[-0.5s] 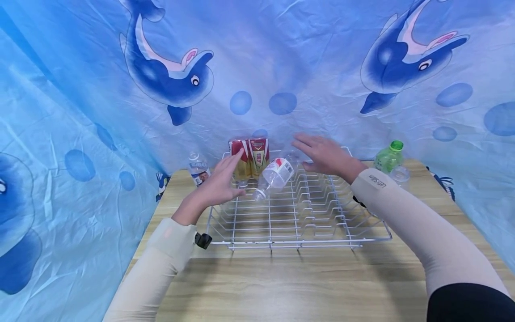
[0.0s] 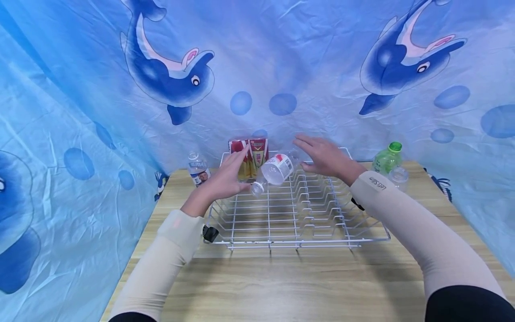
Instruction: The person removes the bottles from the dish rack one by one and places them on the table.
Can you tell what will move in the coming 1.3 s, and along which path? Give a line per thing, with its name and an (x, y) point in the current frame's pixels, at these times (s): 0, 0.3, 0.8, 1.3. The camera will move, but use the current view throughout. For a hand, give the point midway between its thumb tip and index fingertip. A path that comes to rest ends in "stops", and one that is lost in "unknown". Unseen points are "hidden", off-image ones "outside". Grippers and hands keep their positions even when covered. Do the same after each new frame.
left hand: (246, 165) (250, 165) (262, 164) (271, 163)

